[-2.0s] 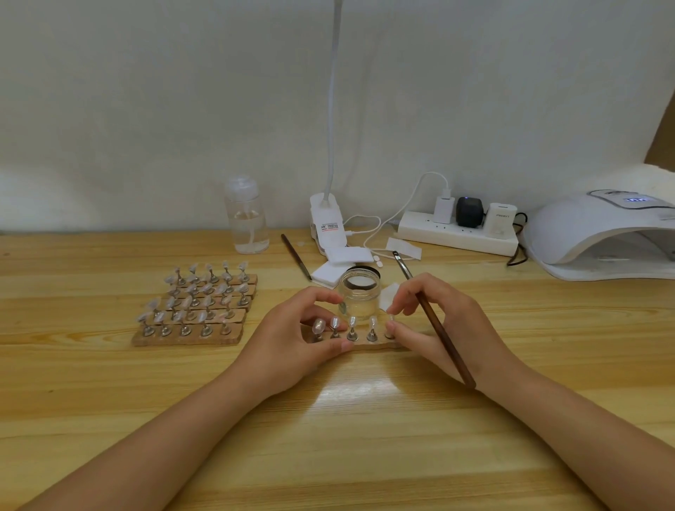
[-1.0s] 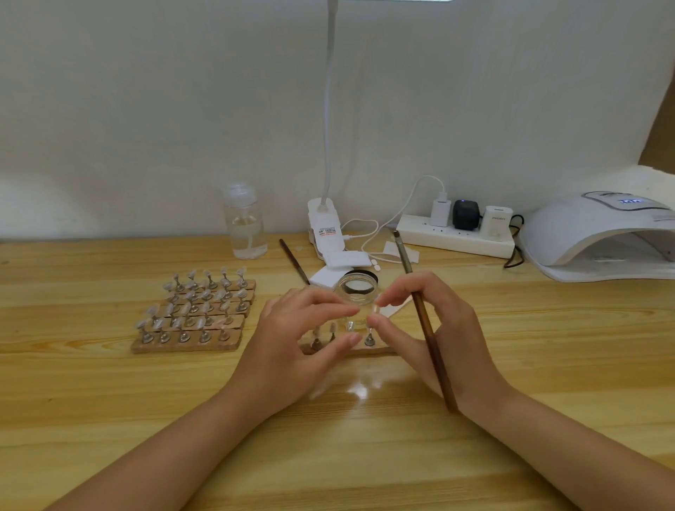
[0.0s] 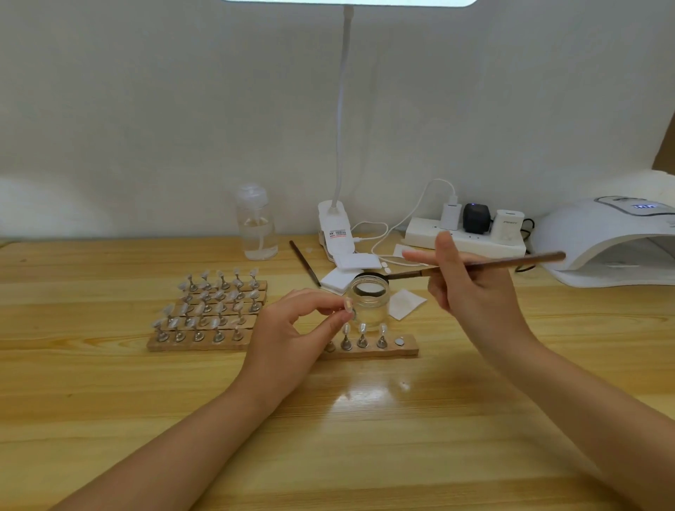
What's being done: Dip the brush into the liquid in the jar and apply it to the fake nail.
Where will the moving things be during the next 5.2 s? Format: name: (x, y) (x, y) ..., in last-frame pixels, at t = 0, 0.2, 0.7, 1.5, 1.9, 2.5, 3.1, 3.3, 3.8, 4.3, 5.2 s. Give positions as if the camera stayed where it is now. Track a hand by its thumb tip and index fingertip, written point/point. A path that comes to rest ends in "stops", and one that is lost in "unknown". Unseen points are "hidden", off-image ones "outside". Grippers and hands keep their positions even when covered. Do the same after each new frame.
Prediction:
brown-handled nail brush: (472, 266) (433, 244) (388, 254) (444, 245) (462, 245) (460, 312) (445, 320) (446, 322) (459, 323) (446, 323) (449, 320)
right hand: (440, 232)/(401, 247) (389, 229)/(389, 251) (345, 254)/(374, 268) (416, 231)/(428, 252) (434, 218)/(438, 244) (411, 268)/(395, 290) (395, 277)/(379, 302) (395, 278)/(379, 303) (413, 273)/(391, 307) (401, 278)/(381, 308) (398, 274)/(381, 307)

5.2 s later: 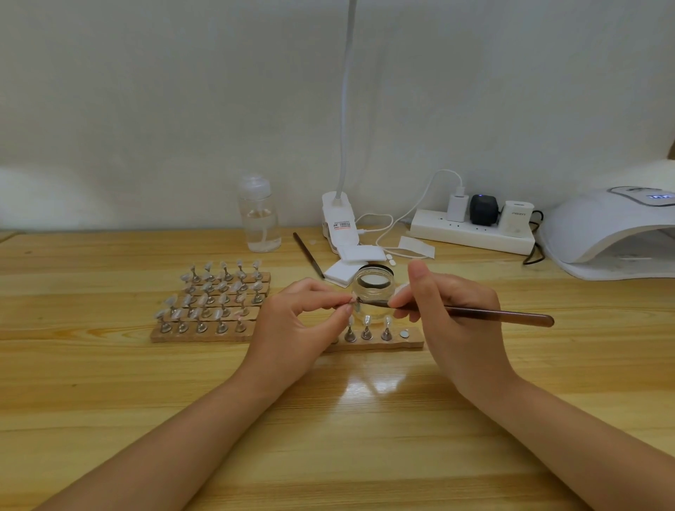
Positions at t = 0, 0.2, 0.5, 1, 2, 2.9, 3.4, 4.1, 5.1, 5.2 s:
right hand: (404, 264)/(386, 298) (409, 258)/(393, 298) (407, 261)/(380, 290) (414, 257)/(394, 308) (406, 273)/(383, 308) (402, 270)/(386, 312) (410, 264)/(380, 297) (418, 259)/(387, 297) (418, 263)/(385, 292) (411, 263)/(381, 294)

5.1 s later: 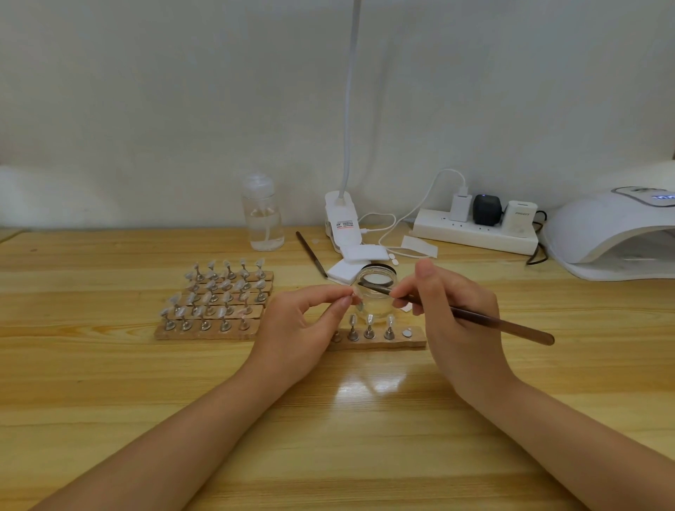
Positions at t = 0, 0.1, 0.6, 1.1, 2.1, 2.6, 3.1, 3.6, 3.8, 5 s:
brown-handled nail brush: (457, 312) (453, 312) (462, 314) (454, 317) (422, 315) (469, 293) (455, 312) (463, 311) (448, 327) (415, 330)
small wooden nail display board: (371, 340) (371, 340) (371, 340) (371, 340) (371, 340) (371, 340) (372, 340) (372, 339) (369, 332) (437, 270)
fake nail on metal stand: (356, 298) (357, 298) (355, 299) (354, 299) (368, 302) (406, 297) (408, 328) (408, 328) (407, 323) (481, 260)
left hand: (350, 298)/(365, 290) (348, 298)/(366, 293) (348, 299)/(365, 298) (345, 297)/(364, 298) (370, 309)/(378, 304) (385, 340)/(370, 290) (374, 340)/(364, 296) (372, 342)/(361, 307) (367, 337)/(357, 300) (443, 281)/(421, 239)
right hand: (422, 262)/(388, 291) (414, 263)/(384, 293) (422, 262)/(390, 297) (408, 267)/(387, 310) (361, 310)/(368, 283) (399, 292)/(412, 265) (400, 325)/(406, 297) (426, 291)/(424, 285) (427, 307)/(409, 296) (484, 264)/(467, 277)

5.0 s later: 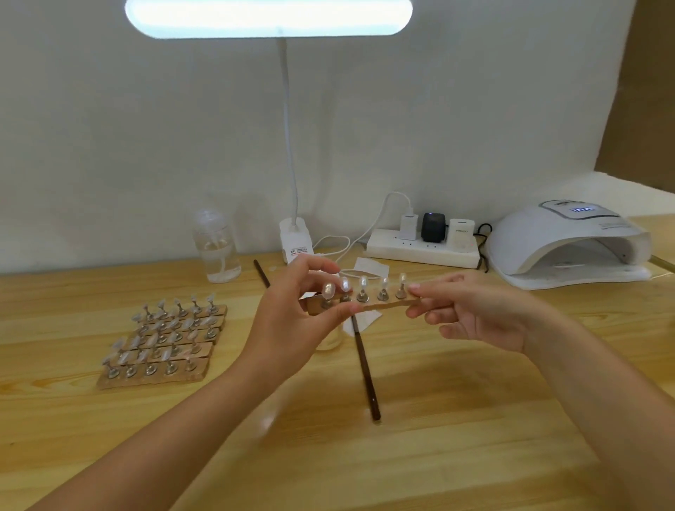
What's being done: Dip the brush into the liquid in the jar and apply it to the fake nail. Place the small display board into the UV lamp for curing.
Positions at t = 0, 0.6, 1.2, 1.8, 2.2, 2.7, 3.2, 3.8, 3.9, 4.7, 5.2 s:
small wooden nail display board: (363, 301) (512, 252) (630, 277) (575, 264) (569, 257) stops
fake nail on metal stand: (402, 289) (549, 247) (668, 282) hidden hidden hidden hidden hidden hidden hidden hidden
left hand: (365, 313)/(344, 274) (510, 248)/(483, 224) (517, 282)/(498, 253) (511, 280)/(491, 256) (511, 280)/(492, 256) (506, 275)/(495, 253) (494, 275)/(493, 255) (477, 259)/(494, 263) (476, 266)/(487, 273) (196, 230)/(220, 227) (61, 357)/(89, 337)
right hand: (406, 292)/(395, 303) (547, 249)/(544, 256) (673, 284)/outside (593, 262)/(588, 258) (583, 258)/(580, 263) (635, 216)/(626, 240) (581, 192)/(556, 200) (516, 197)/(499, 216) (499, 202)/(491, 220) (351, 311)/(363, 327) (342, 335)/(365, 341)

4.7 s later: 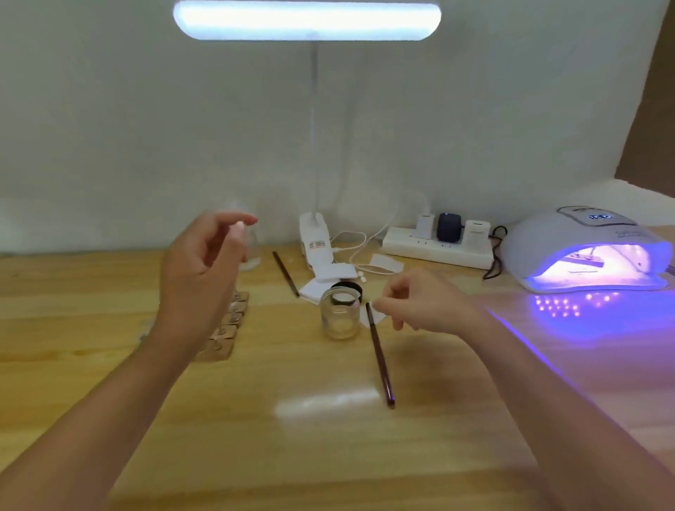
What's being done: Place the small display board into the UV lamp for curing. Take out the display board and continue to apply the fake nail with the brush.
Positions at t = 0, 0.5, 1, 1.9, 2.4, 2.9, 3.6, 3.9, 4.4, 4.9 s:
brown-handled nail brush: (380, 355) (382, 353) (366, 298) (361, 284) (403, 257) (406, 262) (351, 262) (353, 267) (398, 255) (410, 250)
small wooden nail display board: (206, 352) (206, 352) (195, 348) (322, 366) (355, 348) stops
fake nail on metal stand: hidden (149, 342) (148, 343) (277, 359) (318, 339) (318, 338) (318, 338) (319, 338) (320, 341) (312, 329)
left hand: (239, 218)/(262, 217) (105, 328)/(130, 312) (148, 368)/(143, 347) (283, 380)/(279, 361) (327, 357)/(322, 340) (321, 344)/(326, 337) (321, 346)/(323, 339) (321, 346)/(324, 340) (320, 347)/(325, 342) (313, 335)/(315, 331)
right hand: (371, 302)/(382, 317) (361, 325)/(382, 332) (362, 266)/(359, 291) (341, 252)/(342, 247) (383, 238)/(373, 235) (374, 236)/(367, 254) (312, 273)/(339, 280) (317, 277)/(341, 282) (362, 252)/(380, 261) (376, 245)/(392, 259)

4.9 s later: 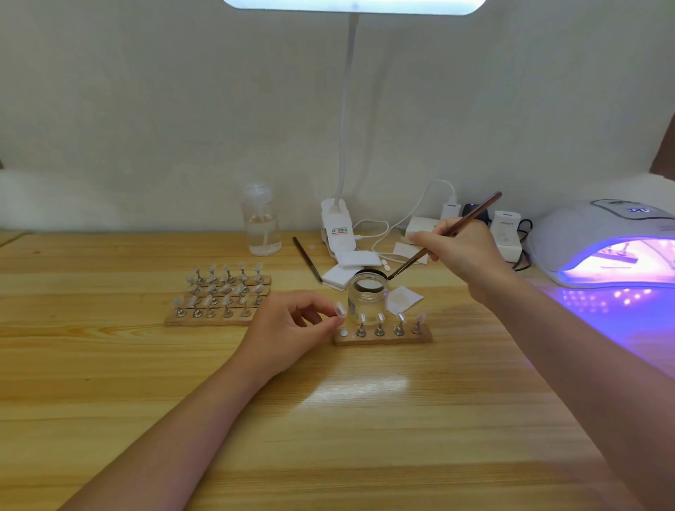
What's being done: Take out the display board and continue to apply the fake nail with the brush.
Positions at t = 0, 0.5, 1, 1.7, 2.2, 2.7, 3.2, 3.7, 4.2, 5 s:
brown-handled nail brush: (444, 236) (438, 279) (429, 332) (420, 333) (429, 337) (417, 330) (428, 333) (417, 328) (432, 331) (429, 332)
right hand: (408, 231)/(425, 245) (399, 251)/(384, 260) (384, 289)/(369, 320) (379, 291)/(365, 323) (389, 294)/(373, 334) (381, 289)/(362, 318) (391, 289)/(373, 329) (378, 289)/(362, 320) (395, 287)/(374, 322) (389, 290)/(375, 327)

